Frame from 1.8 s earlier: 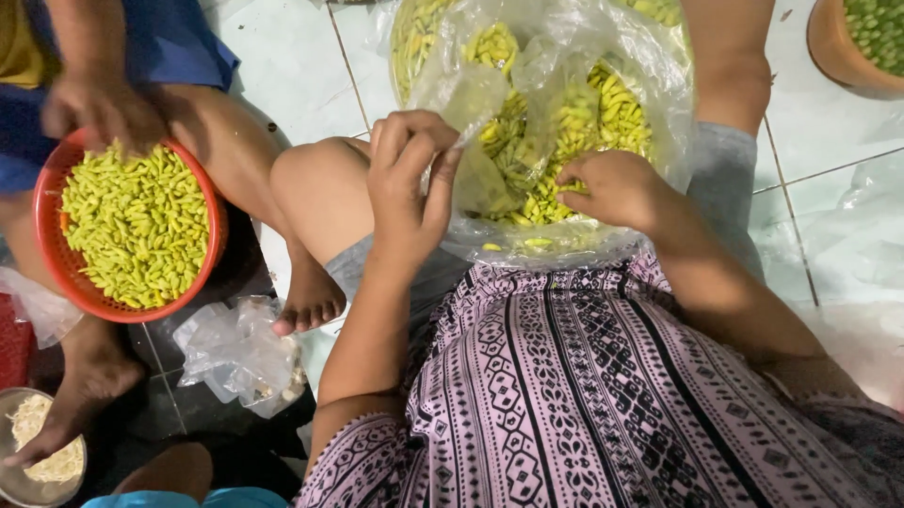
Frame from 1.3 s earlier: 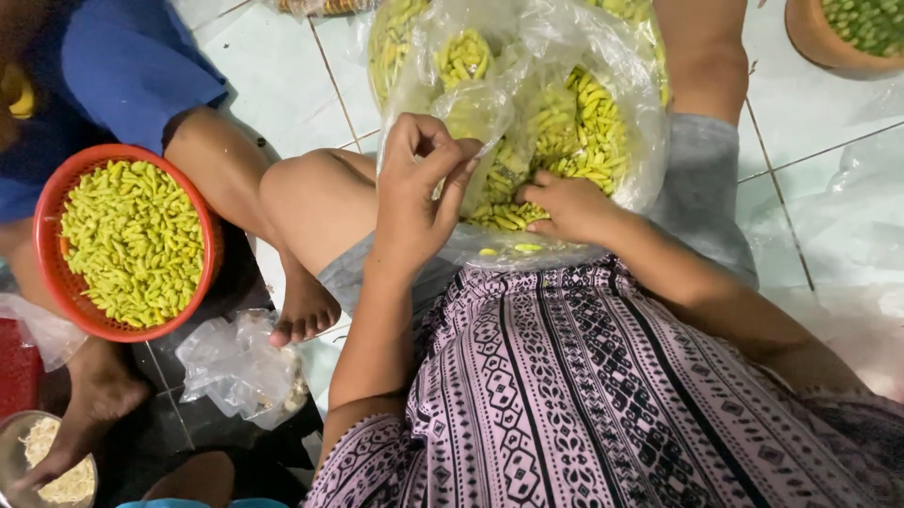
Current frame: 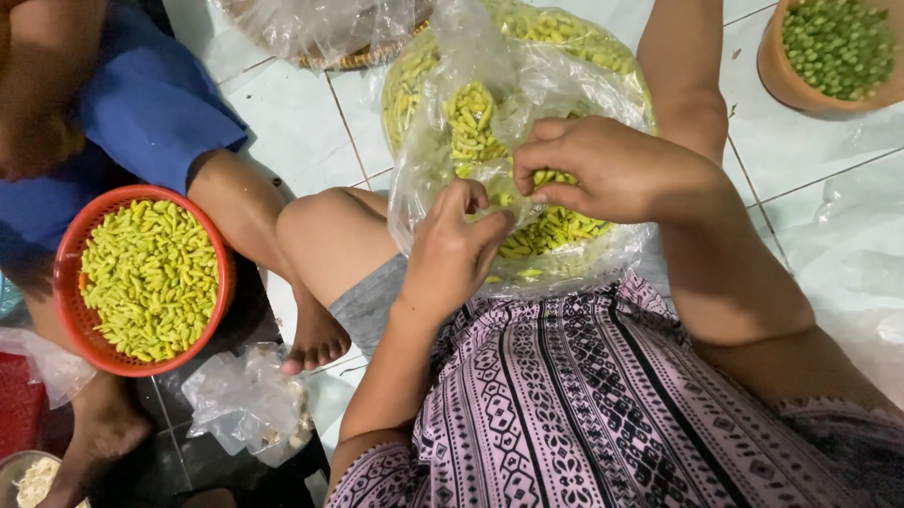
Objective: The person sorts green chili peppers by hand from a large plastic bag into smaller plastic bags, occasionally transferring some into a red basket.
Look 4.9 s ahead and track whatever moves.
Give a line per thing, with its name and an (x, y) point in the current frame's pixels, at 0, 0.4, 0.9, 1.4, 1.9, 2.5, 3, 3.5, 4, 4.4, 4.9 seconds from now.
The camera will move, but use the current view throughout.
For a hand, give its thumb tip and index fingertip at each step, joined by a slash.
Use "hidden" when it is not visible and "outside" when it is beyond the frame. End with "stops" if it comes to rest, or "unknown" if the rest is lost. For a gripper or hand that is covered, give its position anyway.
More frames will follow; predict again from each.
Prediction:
small clear bag of chilies: (497, 209) (495, 210) (493, 205) (496, 199) (491, 206) (530, 238) (492, 191) (508, 161) (504, 203) (508, 209) (496, 212)
handful of green chilies: (551, 179) (524, 188) (507, 186) hidden hidden hidden hidden hidden hidden hidden hidden
left hand: (506, 224)/(511, 227) (504, 218)/(508, 214) (507, 221)/(510, 213) (510, 230)/(509, 217) (524, 232)/(491, 173) (523, 244)/(519, 246) (469, 204)/(506, 213) (495, 213)/(493, 207) (483, 209)/(486, 213) (499, 206)/(501, 211) (490, 195)/(489, 190)
right hand: (534, 198)/(530, 194) (519, 199)/(498, 198) (522, 183)/(492, 185) (491, 182)/(484, 167) (478, 212)/(473, 191) (514, 260)/(506, 184) (503, 269)/(490, 254) (513, 202)/(523, 197) (487, 183)/(501, 171) (494, 190)/(502, 181) (494, 186)/(493, 181)

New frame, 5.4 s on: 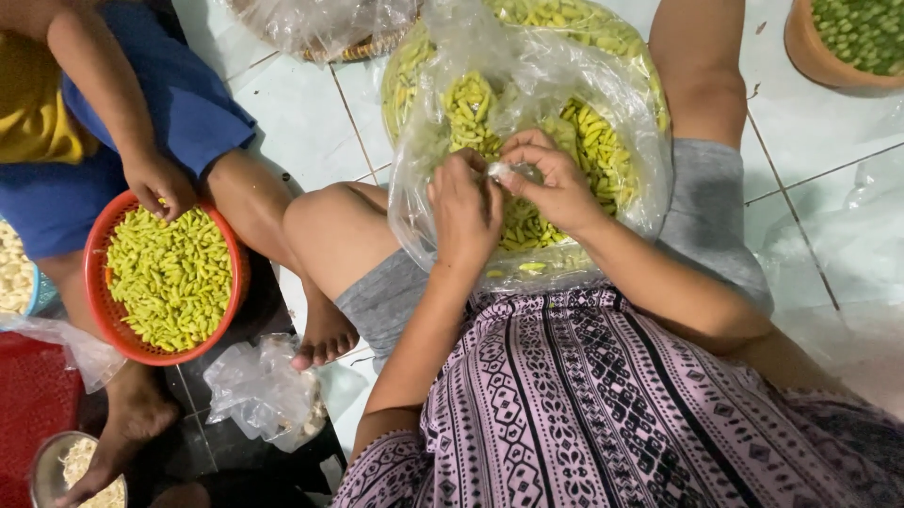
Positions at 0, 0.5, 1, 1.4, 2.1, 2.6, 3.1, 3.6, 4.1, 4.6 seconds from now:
small clear bag of chilies: (508, 198) (500, 207) (486, 215) (351, 153) (377, 170) stops
small clear bag of chilies: hidden (550, 138) (550, 138) (519, 149) (513, 187) (527, 244) (487, 201) (468, 166) (516, 207) (515, 210)
left hand: (490, 185)/(484, 175) (489, 189)/(485, 191) (482, 194)/(484, 197) (305, 147)/(317, 161) (523, 216)/(495, 148) (536, 233)/(538, 252) (503, 212)/(477, 196) (503, 200)/(499, 215) (497, 195)/(499, 193) (501, 197)/(501, 195)
right hand: (499, 176)/(499, 172) (495, 185)/(490, 185) (485, 196)/(490, 199) (500, 154)/(506, 106) (522, 195)/(516, 187) (761, 31)/(779, 31) (533, 224)/(530, 217) (516, 212)/(525, 205) (504, 185)/(504, 187) (499, 171)/(502, 177)

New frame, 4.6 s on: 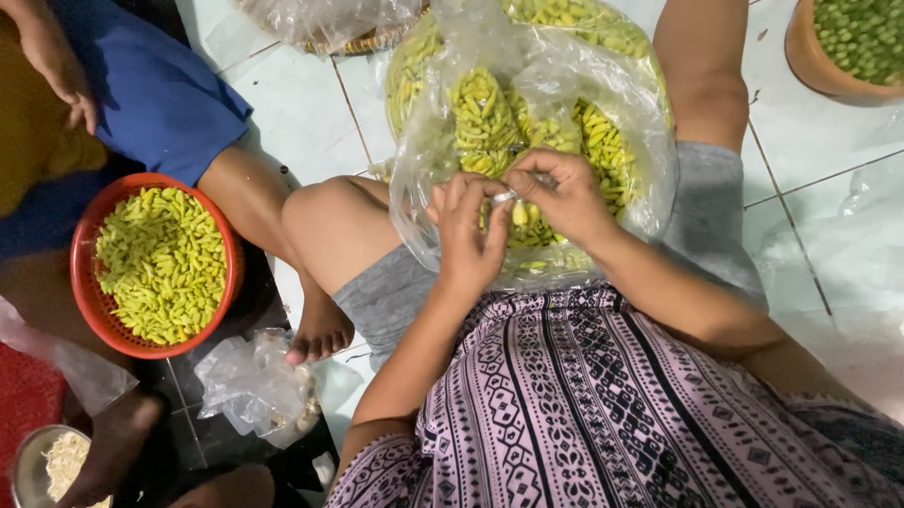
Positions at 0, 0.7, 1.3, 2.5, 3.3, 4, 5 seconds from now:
small clear bag of chilies: (520, 214) (517, 211) (514, 210) (495, 218) (359, 141) (359, 141) hidden
small clear bag of chilies: (549, 124) (549, 124) (549, 124) (549, 124) (519, 170) (526, 249) (496, 151)
left hand: (505, 201)/(505, 198) (501, 197)/(501, 191) (501, 185)/(500, 184) (458, 188)/(463, 191) (506, 174)/(481, 100) (546, 225)/(547, 240) (511, 187)/(517, 200)
right hand: (504, 175)/(507, 180) (505, 189)/(504, 178) (512, 181)/(508, 174) (509, 176)/(512, 168) (526, 151)/(511, 142) (734, 41)/(738, 52) (537, 208)/(542, 198)

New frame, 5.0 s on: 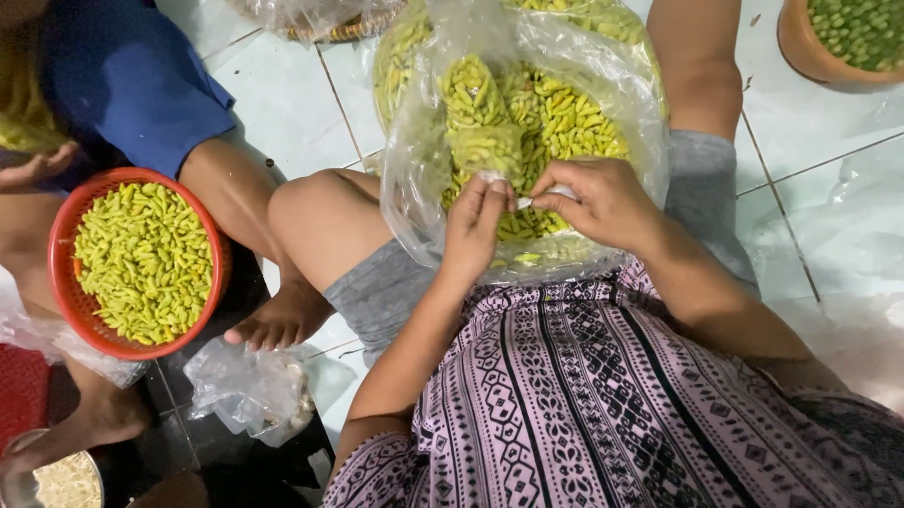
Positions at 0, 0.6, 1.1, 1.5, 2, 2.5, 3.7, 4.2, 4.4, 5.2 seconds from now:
small clear bag of chilies: (487, 152) (507, 167) (499, 200) (492, 202) (511, 203) (507, 198) (451, 180) (352, 148) (349, 146) (337, 139)
small clear bag of chilies: (473, 92) (473, 92) (473, 92) (473, 92) (473, 92) (473, 92) (473, 92) (474, 112) (478, 170) (509, 244)
left hand: (503, 186)/(509, 199) (492, 197)/(495, 200) (487, 198)/(494, 189) (483, 184)/(483, 173) (497, 187)/(507, 177) (485, 183)/(483, 176) (407, 158)/(411, 161) (358, 135)/(339, 129) (514, 177)/(478, 140) (525, 214)/(517, 238)
right hand: (530, 207)/(535, 196) (526, 175)/(525, 173) (488, 173)/(498, 162) (484, 196)/(488, 164) (503, 180)/(502, 150) (497, 177)/(513, 138) (482, 158)/(474, 147) (437, 59)/(471, 54) (444, 141)/(443, 133) (652, 159)/(617, 90)

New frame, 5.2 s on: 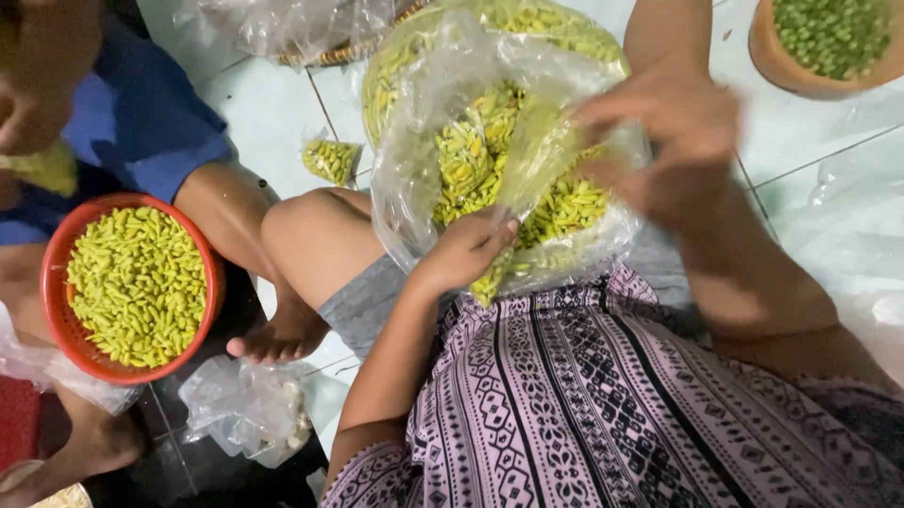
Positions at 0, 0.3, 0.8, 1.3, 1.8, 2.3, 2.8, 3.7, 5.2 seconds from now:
small clear bag of chilies: (501, 254) (485, 204) (474, 161) (498, 203) (492, 219) (498, 219) (503, 216) (489, 223) (358, 176)
small clear bag of chilies: (463, 155) (463, 155) (463, 155) (463, 155) (463, 155) (463, 155) (463, 155) (463, 155) (507, 242)
left hand: (517, 226)/(510, 249) (501, 214)/(476, 209) (475, 194)/(486, 209) (487, 208)/(488, 211) (483, 215)/(482, 207) (479, 211)/(485, 203) (486, 197)/(481, 188) (481, 206)/(481, 209) (519, 209)/(527, 229)
right hand: (632, 168)/(596, 105) (530, 222)/(525, 213) (528, 219)/(527, 214) (499, 189)/(500, 186) (481, 187)/(483, 195) (480, 209)/(480, 188) (495, 187)/(496, 166) (484, 191)/(479, 182) unknown

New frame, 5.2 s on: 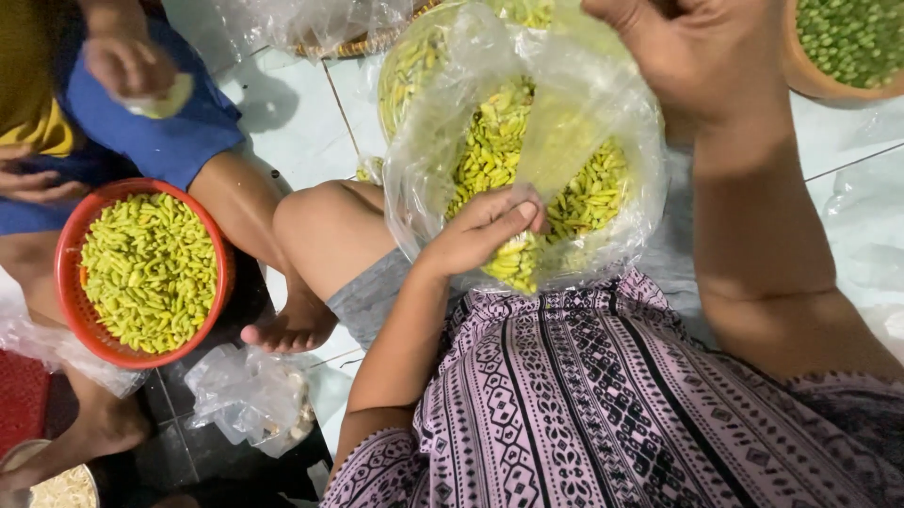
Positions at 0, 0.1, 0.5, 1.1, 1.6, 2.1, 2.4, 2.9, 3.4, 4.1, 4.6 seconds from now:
small clear bag of chilies: (520, 243) (520, 243) (475, 189) (482, 151) (533, 213) (518, 213) (522, 216) (510, 209) (505, 218) (319, 126) (362, 124)
small clear bag of chilies: (506, 110) (506, 110) (506, 110) (506, 110) (506, 110) (506, 110) (506, 110) (506, 110) (506, 110) (496, 110) (483, 162)
left hand: (532, 210)/(540, 230) (528, 201)/(529, 233) (496, 189)/(461, 182) (512, 204)/(493, 216) (514, 214)/(519, 212) (505, 202)/(515, 194) (502, 189)/(502, 200) (491, 183)/(487, 182) (485, 202)/(489, 206) (293, 118)/(301, 124) (541, 176)/(506, 118)

